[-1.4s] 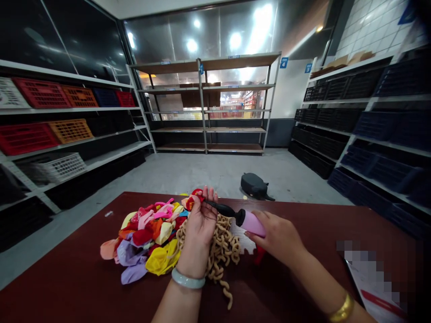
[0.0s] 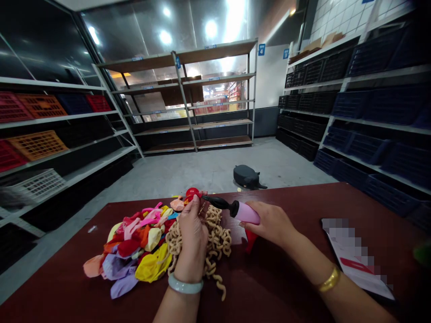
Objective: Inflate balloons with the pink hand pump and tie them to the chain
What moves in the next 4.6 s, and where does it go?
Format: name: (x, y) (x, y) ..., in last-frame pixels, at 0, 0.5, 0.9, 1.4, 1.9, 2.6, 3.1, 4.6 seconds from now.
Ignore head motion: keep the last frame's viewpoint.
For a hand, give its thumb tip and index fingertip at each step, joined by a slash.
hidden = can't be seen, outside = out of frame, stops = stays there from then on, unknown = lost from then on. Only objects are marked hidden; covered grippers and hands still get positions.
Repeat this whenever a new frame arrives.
red balloon with gold print: (191, 196) (191, 198) (190, 194) (196, 200) (196, 202) (204, 196) (199, 203) (117, 207)
pink hand pump: (245, 213) (242, 215) (241, 218) (248, 216) (247, 216) (252, 215) (244, 220) (241, 224)
left hand: (197, 197)/(199, 196) (200, 198)/(202, 196) (193, 195)/(197, 190) (208, 198)/(209, 194) (200, 198)/(205, 194) (218, 199)/(220, 196) (213, 199)/(215, 201) (155, 201)/(157, 205)
right hand: (243, 223)/(244, 206) (239, 224)/(242, 208) (238, 229)/(239, 212) (245, 225)/(243, 207) (244, 227)/(244, 210) (247, 226)/(249, 214) (243, 237)/(241, 212) (245, 234)/(241, 217)

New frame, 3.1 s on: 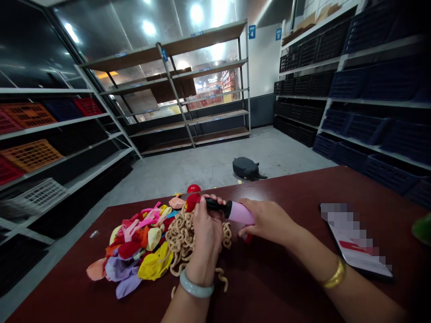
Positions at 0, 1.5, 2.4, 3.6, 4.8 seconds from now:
red balloon with gold print: (193, 201) (105, 213) (167, 200) (110, 210) (106, 213)
left hand: (206, 196)/(210, 197) (146, 203)/(148, 206) (203, 201)/(205, 204) (162, 202)/(166, 206) (158, 204)/(161, 207)
right hand: (241, 229)/(238, 206) (243, 226)/(239, 210) (230, 226)/(236, 214) (235, 226)/(239, 211) (241, 219)/(242, 205)

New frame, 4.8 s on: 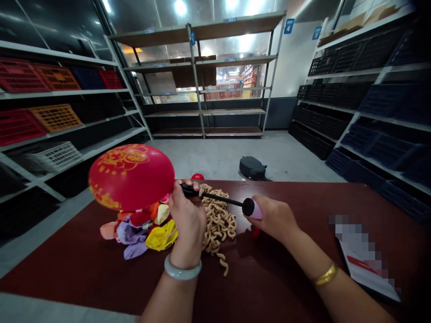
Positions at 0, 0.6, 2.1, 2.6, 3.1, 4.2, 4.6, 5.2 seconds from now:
red balloon with gold print: (131, 178) (184, 182) (122, 180) (185, 178) (137, 180) (154, 176) (159, 170) (152, 171)
left hand: (178, 180)/(180, 184) (224, 195)/(230, 199) (179, 179)/(180, 183) (224, 191)/(225, 195) (190, 180)/(191, 184) (185, 179)/(185, 182) (209, 183)/(211, 187) (211, 183)/(212, 186)
right hand: (250, 213)/(253, 200) (245, 220)/(248, 208) (248, 215)/(251, 203) (249, 219)/(252, 208) (247, 215)/(251, 202) (246, 216)/(253, 203) (249, 217)/(255, 203) (243, 218)/(250, 207)

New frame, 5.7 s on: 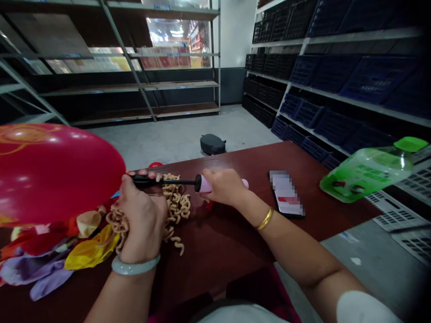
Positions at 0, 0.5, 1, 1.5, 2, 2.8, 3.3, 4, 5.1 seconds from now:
red balloon with gold print: (57, 174) (78, 156) outside (63, 174) outside (74, 153) outside outside (36, 171)
pink hand pump: (205, 184) (202, 186) (202, 178) (189, 195) (194, 195) (188, 202) (197, 195) (191, 198) (186, 201)
left hand: (128, 174)/(134, 175) (153, 173)/(156, 175) (105, 171)/(105, 176) (163, 176)/(165, 179) (89, 175)/(95, 178) (155, 175)/(156, 178) (124, 174)/(128, 178) (132, 172)/(134, 175) (151, 175)/(156, 178)
right hand: (201, 192)/(206, 178) (190, 198)/(198, 181) (202, 190)/(204, 178) (192, 198)/(198, 186) (199, 191)/(205, 179) (194, 196)/(201, 184) (202, 192)/(208, 179) (196, 195)/(201, 180) (193, 196)/(200, 184)

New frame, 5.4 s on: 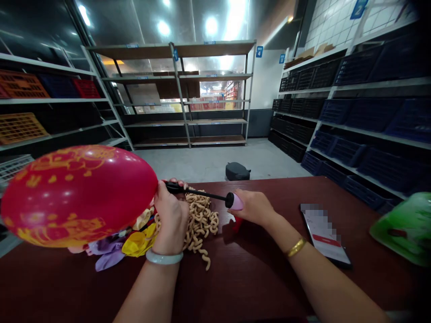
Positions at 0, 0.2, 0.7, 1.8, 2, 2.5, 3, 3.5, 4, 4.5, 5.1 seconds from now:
red balloon with gold print: (79, 196) (110, 169) (155, 165) (161, 157) (197, 158) (249, 153) (249, 150) (179, 152) (144, 167) (187, 149) (222, 158)
pink hand pump: (236, 202) (237, 203) (234, 205) (255, 200) (270, 210) stops
beige chain link: hidden hidden hidden hidden hidden hidden hidden (206, 193) (204, 178) (202, 185) (209, 184)
left hand: (165, 177)/(167, 183) (178, 180)/(179, 185) (207, 188)/(209, 190) (198, 184)/(198, 192) (216, 188)/(216, 198) (237, 200)/(230, 211) (241, 202)/(238, 208) (178, 174)/(179, 179) (171, 175)/(175, 181) (202, 183)/(200, 187) (217, 189)/(216, 194)
right hand: (231, 210)/(235, 199) (231, 211)/(237, 199) (225, 213)/(224, 190) (248, 203)/(253, 193) (235, 197)/(235, 196) (235, 197)/(234, 196) (236, 187)/(233, 190) (203, 194)/(207, 194) (206, 162)/(206, 169) (202, 183)/(203, 185) (198, 161)/(201, 171)

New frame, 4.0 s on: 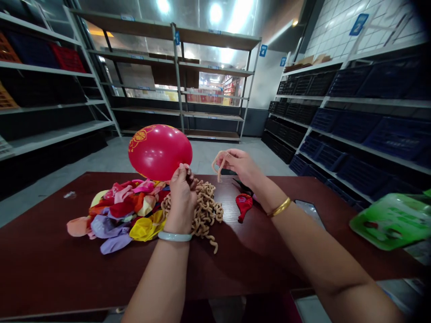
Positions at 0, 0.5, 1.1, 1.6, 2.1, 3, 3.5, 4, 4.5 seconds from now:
red balloon with gold print: (160, 153) (202, 139) (235, 151) (216, 141) (242, 138) (220, 156) (217, 156) (217, 153) (222, 156)
beige chain link: (218, 168) (216, 175) (228, 173) (222, 172) (222, 175) (225, 186) (227, 190) (230, 190) (232, 190)
left hand: (186, 163)/(188, 169) (215, 174)/(211, 177) (228, 180)/(226, 185) (229, 172)/(226, 176) (228, 176)/(225, 176) (225, 178)/(227, 179) (226, 183)/(230, 181) (228, 182)/(232, 182) (230, 182)/(233, 182)
right hand: (222, 153)/(220, 160) (216, 173)/(216, 175) (220, 151)/(219, 161) (225, 176)/(223, 183) (237, 174)/(233, 175) (229, 180)/(228, 182) (230, 181)/(231, 182) (233, 180)/(232, 180) (235, 178)/(235, 181)

